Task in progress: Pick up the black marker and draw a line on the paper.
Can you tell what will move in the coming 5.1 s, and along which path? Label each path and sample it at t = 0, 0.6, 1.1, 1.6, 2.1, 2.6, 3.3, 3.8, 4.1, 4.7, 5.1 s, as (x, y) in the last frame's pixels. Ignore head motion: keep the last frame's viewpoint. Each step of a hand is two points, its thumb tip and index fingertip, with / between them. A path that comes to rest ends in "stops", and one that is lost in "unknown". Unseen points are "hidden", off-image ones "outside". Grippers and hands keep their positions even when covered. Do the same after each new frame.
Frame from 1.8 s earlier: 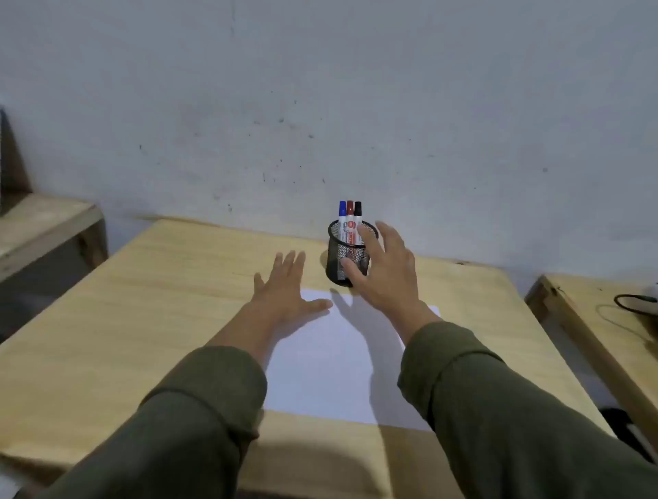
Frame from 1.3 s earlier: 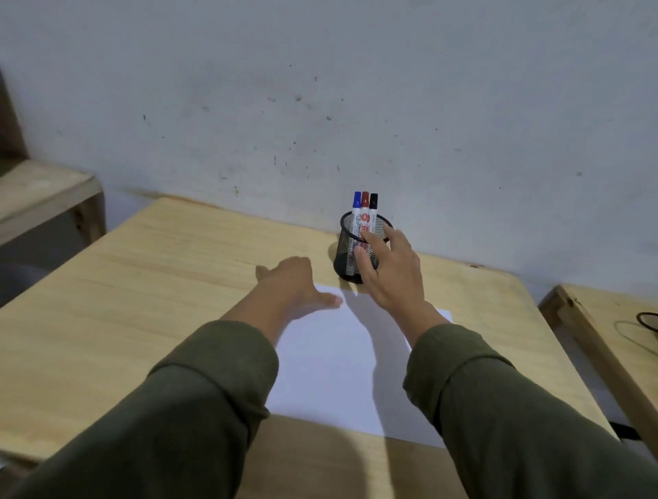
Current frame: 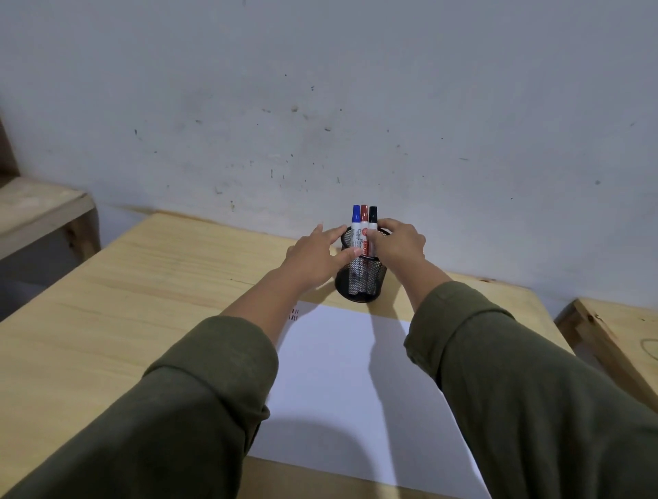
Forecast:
black marker: (370, 250) (390, 211) (387, 288) (394, 338) (399, 349) (428, 388) (345, 316) (319, 316) (320, 313) (315, 308) (315, 308)
black marker cap: (373, 214) (398, 178) (362, 230) (346, 251) (350, 257) (317, 246) (265, 285) (245, 300) (248, 304) stops
left hand: (360, 248)/(346, 222) (361, 246)/(345, 219) (361, 216)/(368, 210) (343, 239)/(361, 225) (349, 236)/(356, 232) (322, 206)/(309, 235) (263, 303)/(272, 308) (256, 307)/(252, 297) (262, 315)/(235, 273) (265, 343)/(268, 329) (265, 345)/(268, 329)
right hand: (368, 226)/(371, 221) (390, 190)/(392, 189) (361, 240)/(355, 236) (362, 270)/(339, 289) (367, 278)/(357, 304) (384, 298)/(379, 260) (317, 294)/(312, 296) (299, 301)/(300, 302) (299, 301)/(298, 303) (299, 309)/(302, 320) (298, 309)/(299, 317)

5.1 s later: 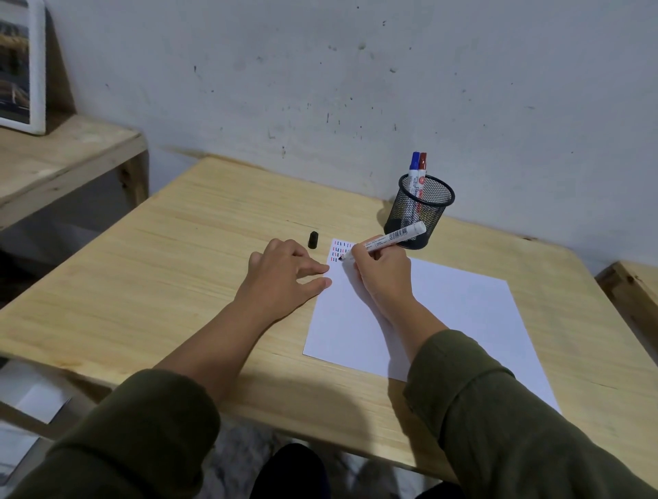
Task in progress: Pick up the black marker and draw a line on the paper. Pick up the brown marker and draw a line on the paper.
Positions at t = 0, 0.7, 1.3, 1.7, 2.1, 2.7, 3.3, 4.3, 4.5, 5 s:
black marker: (385, 241) (385, 241) (420, 229) (462, 218) (534, 215) (568, 209) (607, 208) (588, 171) (578, 116) (491, 138)
black marker cap: (313, 240) (313, 240) (313, 236) (350, 210) (395, 207) (432, 205) (448, 203) (478, 127) (512, 87) (480, 119)
left hand: (330, 276)/(330, 264) (330, 275)/(328, 262) (318, 235)/(325, 225) (339, 209)/(345, 200) (380, 204)/(389, 196) (417, 206)/(425, 202) (432, 200)/(436, 193) (445, 132)/(449, 115) (442, 184)/(406, 143) (448, 198)/(398, 160)
right hand: (358, 247)/(356, 257) (357, 248)/(357, 262) (382, 230)/(383, 234) (408, 213)/(403, 216) (441, 200)/(437, 213) (457, 202)/(456, 209) (466, 195)/(467, 210) (463, 182)/(453, 186) (480, 143)/(476, 144) (454, 145)/(451, 156)

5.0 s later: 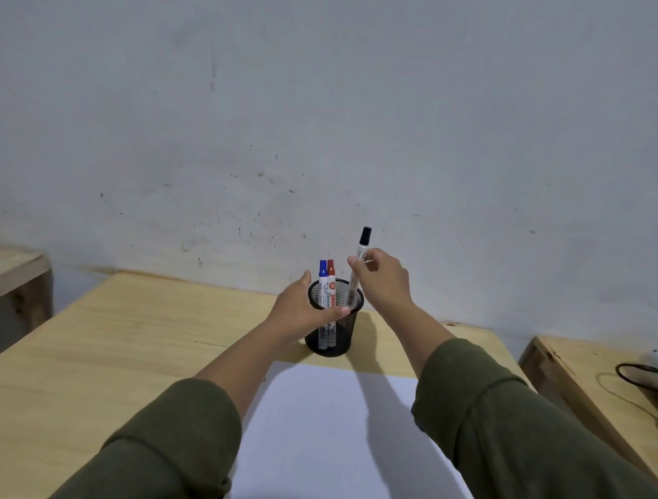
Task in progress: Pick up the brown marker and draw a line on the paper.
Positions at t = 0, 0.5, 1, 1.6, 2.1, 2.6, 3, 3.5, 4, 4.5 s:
black marker: (358, 268) (345, 297) (342, 294) (333, 308) stops
brown marker: (331, 301) (331, 301) (331, 301) (331, 301) (333, 301) (341, 292) (342, 260) (350, 289) (342, 305) (358, 283)
black marker cap: (365, 236) (356, 267) (354, 263) (336, 265) stops
brown marker cap: (331, 266) (331, 266) (331, 266) (331, 266) (334, 267) (346, 258) (351, 216) (341, 224) (279, 277) (292, 287)
left hand: (352, 307)/(308, 268) (348, 307)/(321, 272) (348, 307)/(325, 277) (348, 307)/(316, 272) (347, 309)/(315, 274) (345, 299)/(310, 265) (341, 267)/(338, 265) (325, 258)/(320, 242) (284, 261)/(293, 273) (288, 276)/(303, 289)
right hand: (352, 254)/(355, 262) (344, 279)/(342, 288) (344, 264)/(344, 281) (340, 263)/(346, 238) (332, 269)/(331, 261) (340, 258)/(343, 263) (344, 216)/(349, 221) (341, 248)/(335, 253) (334, 289)/(300, 271) (331, 263)/(320, 280)

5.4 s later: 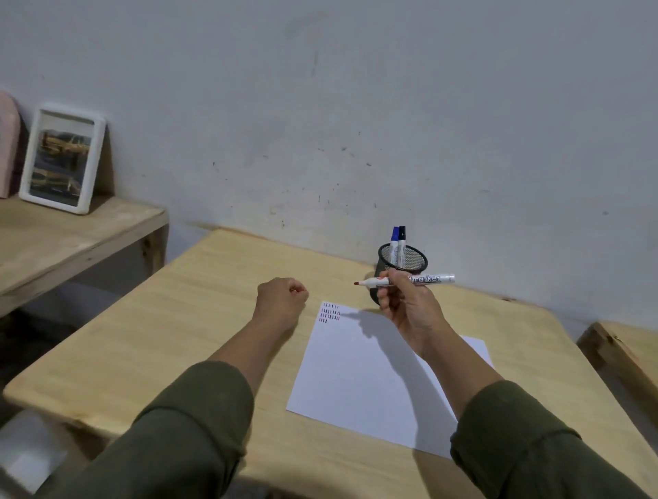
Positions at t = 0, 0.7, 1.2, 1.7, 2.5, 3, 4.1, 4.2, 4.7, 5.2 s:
brown marker: (405, 281) (391, 293) (372, 305) (367, 306) (375, 305) (382, 305) (403, 275) (406, 273) (409, 273) (398, 276)
brown marker cap: hidden (301, 300) (301, 300) (301, 300) (301, 300) hidden (356, 278) (358, 277) (361, 278) (367, 239)
left hand: (301, 291)/(307, 293) (309, 307)/(304, 287) (318, 343)/(318, 328) (318, 343)/(319, 328) (318, 346)/(317, 331) (302, 304)/(313, 291) (351, 275)/(357, 274) (355, 275)/(359, 274) (358, 277)/(362, 274) (365, 235)/(372, 223)
right hand: (385, 270)/(378, 276) (373, 282)/(364, 287) (345, 308)/(342, 314) (344, 310)/(341, 315) (347, 309)/(345, 314) (355, 303)/(353, 306) (373, 271)/(368, 279) (376, 271)/(367, 279) (375, 270)/(375, 275) (405, 266)/(388, 271)

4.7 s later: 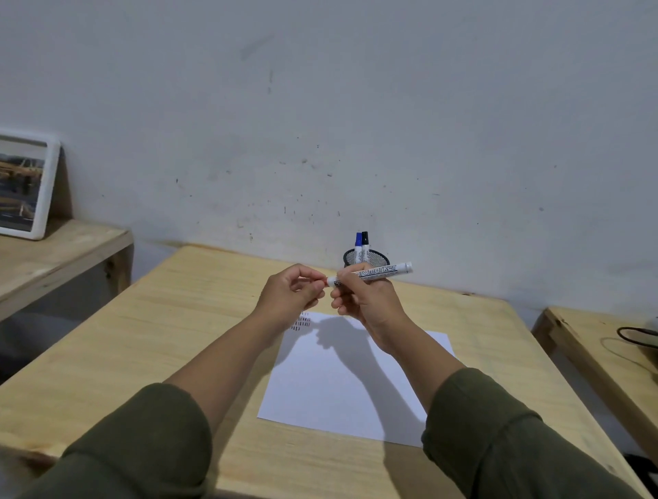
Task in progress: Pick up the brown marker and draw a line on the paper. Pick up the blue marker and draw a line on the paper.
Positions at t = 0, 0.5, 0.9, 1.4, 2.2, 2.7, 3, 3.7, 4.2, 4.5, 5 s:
brown marker: (367, 275) (356, 278) (395, 235) (384, 237) (366, 271) stops
blue marker: (358, 257) (358, 257) (358, 257) (358, 257) (358, 257) (358, 257) (361, 266) (386, 212) (395, 218) (411, 236) (438, 244)
brown marker cap: (324, 283) (326, 245) (401, 198) (389, 213) (364, 237) stops
blue marker cap: (358, 239) (358, 239) (358, 239) (358, 239) (358, 239) (358, 239) (362, 241) (397, 179) (404, 171) (417, 182) (382, 230)
left hand: (322, 283)/(326, 279) (326, 242)/(331, 230) (355, 235)/(349, 224) (363, 256)/(343, 239) (364, 262)/(347, 245) (363, 263)/(346, 245) (363, 263)/(345, 245) (388, 223)/(383, 225) (400, 232)/(394, 241) (410, 252)/(394, 241) (388, 234)/(399, 227)
right hand: (337, 274)/(337, 279) (363, 268)/(349, 274) (388, 234)/(388, 233) (382, 227)/(385, 233) (370, 252)/(384, 240) (359, 244)/(357, 229) (361, 249)/(357, 235) (392, 190)/(402, 176) (391, 218)/(399, 217) (406, 226)/(418, 225) (423, 246)/(407, 229)

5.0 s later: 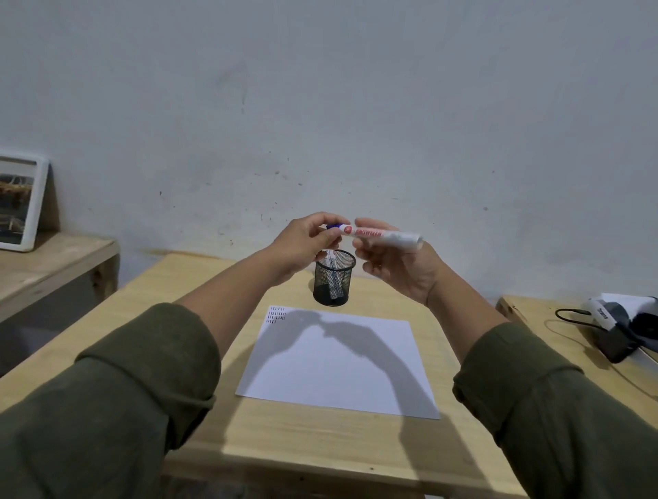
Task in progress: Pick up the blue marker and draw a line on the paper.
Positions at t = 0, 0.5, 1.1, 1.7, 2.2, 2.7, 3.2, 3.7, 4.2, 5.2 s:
blue marker: (374, 236) (380, 228) (333, 282) (312, 292) (316, 301) (312, 305) (310, 306) (310, 305) (315, 303) (334, 271)
blue marker cap: (334, 227) (325, 230) (237, 300) (243, 305) (241, 306) (241, 306) (241, 306) (241, 306) (243, 303) (284, 273)
left hand: (340, 231)/(349, 225) (321, 226)/(329, 237) (240, 305)/(243, 298) (244, 308)/(248, 308) (267, 341)/(260, 324) (268, 339)/(263, 323) (267, 339)/(264, 323) (267, 338)/(264, 323) (241, 304)/(244, 283) (279, 270)/(281, 266)
right hand: (366, 239)/(352, 225) (366, 221)/(362, 226) (317, 276)/(311, 278) (296, 288)/(291, 289) (294, 303)/(293, 302) (292, 310)/(290, 315) (291, 310)/(289, 316) (292, 311)/(290, 316) (296, 304)/(294, 308) (309, 270)/(307, 272)

